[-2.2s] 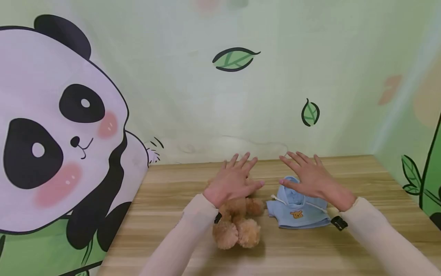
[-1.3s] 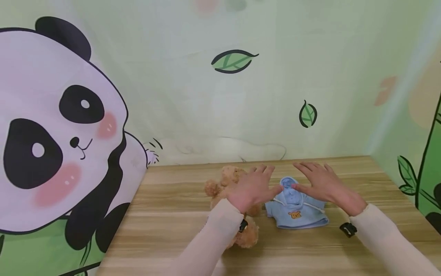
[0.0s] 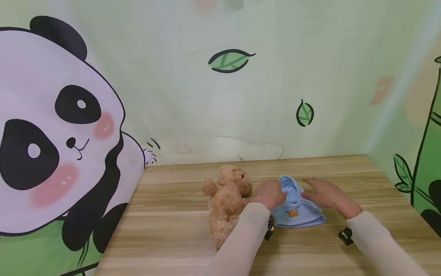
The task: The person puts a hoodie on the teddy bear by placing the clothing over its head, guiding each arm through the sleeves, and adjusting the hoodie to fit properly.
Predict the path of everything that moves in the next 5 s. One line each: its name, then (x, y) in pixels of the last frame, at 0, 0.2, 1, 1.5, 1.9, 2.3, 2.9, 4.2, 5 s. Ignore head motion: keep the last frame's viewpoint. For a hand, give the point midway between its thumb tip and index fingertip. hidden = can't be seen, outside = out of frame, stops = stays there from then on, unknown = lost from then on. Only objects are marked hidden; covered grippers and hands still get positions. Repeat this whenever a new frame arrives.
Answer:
light blue toy hoodie: (295, 206) (295, 206) (295, 206) (295, 206) (295, 206) (295, 204) (295, 195) (279, 175) (254, 180)
left hand: (274, 191) (272, 192) (272, 193) (272, 194) (273, 193) (273, 191) (273, 181) (257, 164) (234, 166)
right hand: (293, 183) (292, 185) (292, 190) (294, 193) (295, 192) (296, 189) (295, 181) (284, 163) (262, 169)

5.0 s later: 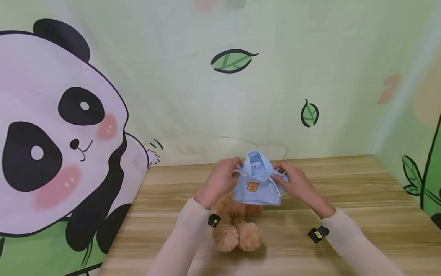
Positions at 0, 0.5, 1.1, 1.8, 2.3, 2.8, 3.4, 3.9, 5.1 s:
light blue toy hoodie: (257, 182) (245, 187) (241, 191) (235, 190) (231, 189) (245, 186) (261, 186) stops
brown teddy bear: (232, 213) (232, 213) (232, 213) (229, 214) (226, 212) (245, 210) (263, 209) (263, 209) (267, 204)
left hand: (237, 167) (228, 168) (224, 174) (213, 182) (210, 182) (223, 181) (238, 182) (239, 181) (244, 191)
right hand: (266, 170) (255, 175) (251, 185) (247, 186) (245, 187) (258, 181) (273, 179) (273, 178) (265, 192)

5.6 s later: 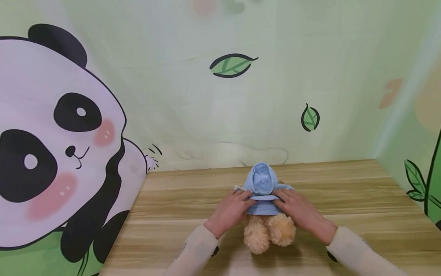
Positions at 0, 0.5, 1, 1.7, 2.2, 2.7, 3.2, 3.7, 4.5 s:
light blue toy hoodie: (263, 191) (263, 189) (264, 180) (266, 161) (265, 158) (262, 157) (266, 158) (267, 163) (267, 166)
left hand: (246, 200) (247, 195) (248, 179) (249, 162) (249, 159) (247, 159) (251, 161) (251, 167) (255, 172)
right hand: (272, 198) (271, 190) (271, 173) (272, 159) (268, 158) (266, 159) (270, 160) (273, 166) (272, 176)

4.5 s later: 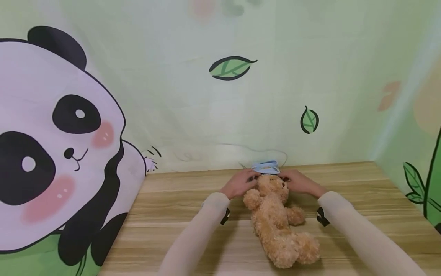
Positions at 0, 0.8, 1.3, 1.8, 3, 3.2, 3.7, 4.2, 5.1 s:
light blue toy hoodie: (266, 168) (266, 169) (266, 170) (266, 170) (264, 174) stops
brown teddy bear: (271, 218) (271, 218) (268, 214) (266, 213) (264, 212) (264, 212) (264, 211) (263, 211) (261, 208)
left hand: (255, 174) (256, 181) (253, 179) (254, 180) (253, 185) (252, 186) (250, 187) (248, 185) (244, 186)
right hand: (271, 178) (274, 182) (272, 182) (271, 181) (270, 185) stops

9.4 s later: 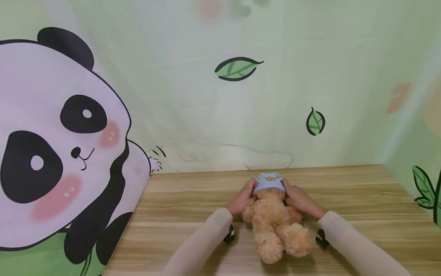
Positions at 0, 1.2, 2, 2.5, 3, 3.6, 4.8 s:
light blue toy hoodie: (269, 182) (267, 179) (263, 181) (262, 182) (261, 184) (261, 187) (262, 189)
brown teddy bear: (271, 215) (266, 210) (263, 210) (261, 209) (262, 208) (263, 210) (264, 211)
left hand: (251, 188) (253, 184) (252, 190) (249, 192) (249, 195) (248, 200) (245, 200)
right hand: (276, 185) (271, 187) (264, 187) (262, 190) (263, 193) (265, 200) (265, 199)

